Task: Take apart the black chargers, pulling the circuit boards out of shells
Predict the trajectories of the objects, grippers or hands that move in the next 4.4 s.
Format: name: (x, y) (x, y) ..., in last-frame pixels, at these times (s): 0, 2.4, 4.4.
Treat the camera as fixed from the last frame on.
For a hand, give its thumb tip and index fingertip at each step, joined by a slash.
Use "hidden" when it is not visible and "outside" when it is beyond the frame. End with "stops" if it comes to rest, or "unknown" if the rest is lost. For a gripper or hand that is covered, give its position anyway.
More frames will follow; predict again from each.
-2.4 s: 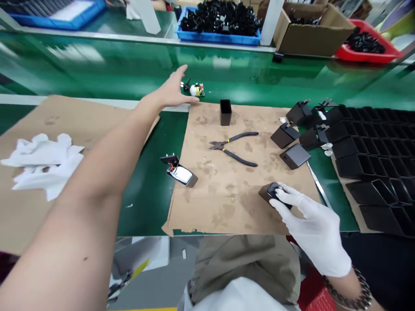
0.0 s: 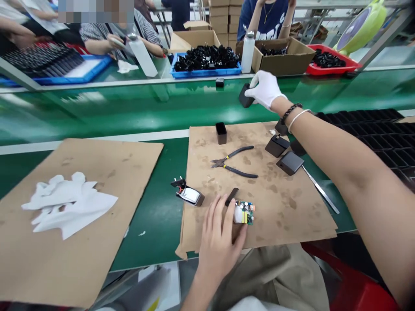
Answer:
black charger: (246, 95) (255, 206) (275, 261)
left hand: (241, 222)/(236, 201) (232, 220)/(246, 209) (283, 264)/(288, 240)
right hand: (247, 93)/(253, 86) (254, 175)/(254, 186) (285, 228)/(270, 243)

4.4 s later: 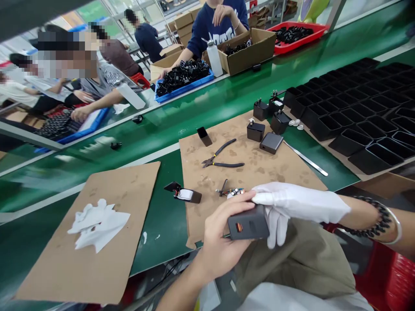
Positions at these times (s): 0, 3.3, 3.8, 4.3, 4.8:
black charger: (248, 225) (249, 213) (250, 220) (193, 146) (201, 150)
metal tweezers: (306, 159) hidden hidden (275, 157) (281, 158)
left hand: (258, 227)/(254, 205) (267, 214)/(250, 200) (274, 229)/(256, 201) (221, 159)/(229, 160) (221, 162)/(203, 143)

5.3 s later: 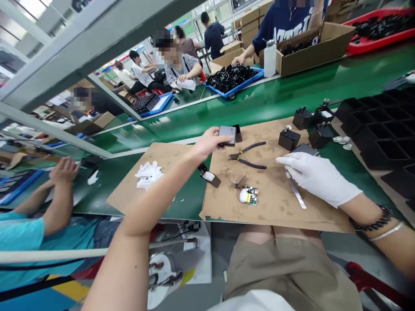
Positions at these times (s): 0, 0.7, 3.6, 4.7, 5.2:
black charger: (227, 136) (220, 120) (146, 136) stops
black charger shell: (238, 132) (238, 132) (260, 214) (260, 210) (262, 211)
left hand: (234, 139)/(228, 132) (225, 123)/(224, 110) (275, 224)/(299, 194) (274, 221)/(291, 187) (282, 228)/(298, 190)

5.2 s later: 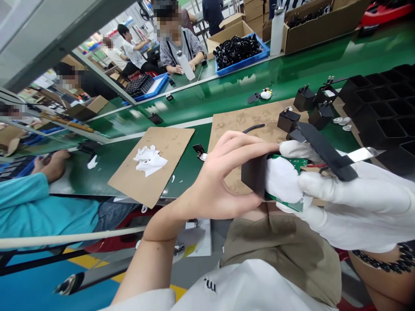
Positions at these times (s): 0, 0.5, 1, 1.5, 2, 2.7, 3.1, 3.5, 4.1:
circuit board with plug cap: hidden (277, 176) (261, 162) (260, 161) (260, 161) (260, 162) (268, 168) hidden hidden
black charger shell: (255, 175) (256, 171) (261, 165) (261, 165) (261, 165) (260, 164) (269, 171) (270, 172) (282, 173)
circuit board with plug cap: (265, 94) (265, 94) (265, 94) (265, 94) (227, 96) (227, 158) stops
left hand: (274, 193)/(291, 154) (270, 188)/(282, 152) (270, 176)/(261, 154) (228, 118)/(226, 107) (234, 106)/(232, 99) (265, 178)/(259, 138) (283, 178)/(274, 171) (288, 179)/(279, 168) (255, 182)/(253, 168)

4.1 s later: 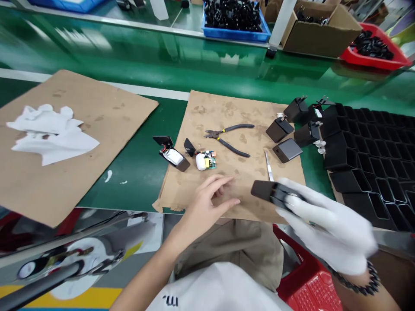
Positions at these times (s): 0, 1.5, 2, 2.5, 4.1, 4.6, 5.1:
black charger shell: (269, 193) (254, 186) (257, 186) (257, 184) (252, 81) stops
circuit board with plug cap: (205, 161) (205, 161) (205, 161) (205, 161) (209, 162) (219, 177) (219, 177)
left hand: (237, 198)/(235, 179) (253, 185)/(256, 180) (231, 187)/(233, 184) (224, 186)/(228, 188) (212, 170)/(211, 153) (225, 182)/(219, 165) (227, 181)/(219, 166)
right hand: (271, 201)/(265, 194) (260, 189)/(252, 187) (262, 191)/(258, 189) (263, 190)/(263, 179) (318, 108)/(311, 98) outside (397, 212)/(413, 209)

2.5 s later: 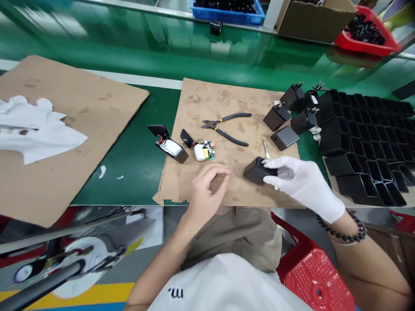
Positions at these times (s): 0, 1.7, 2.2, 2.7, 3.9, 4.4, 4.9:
black charger shell: (259, 171) (11, 5) stops
circuit board with plug cap: (204, 151) (208, 153) (219, 167) stops
row of empty black shells: hidden hidden hidden (367, 186) (187, 89) (199, 98) (199, 98)
row of empty black shells: hidden hidden hidden hidden hidden (400, 182) (384, 178)
left hand: (225, 176)/(229, 178) (212, 161)/(209, 144) (225, 172)/(218, 156) (228, 171)/(219, 157) (222, 173)/(222, 159) (225, 172)/(221, 160) (227, 172)/(220, 159)
right hand: (264, 177)/(263, 167) (317, 91)/(310, 82) (403, 202)/(403, 195) (385, 191)/(399, 187) (184, 71)/(184, 86) outside outside

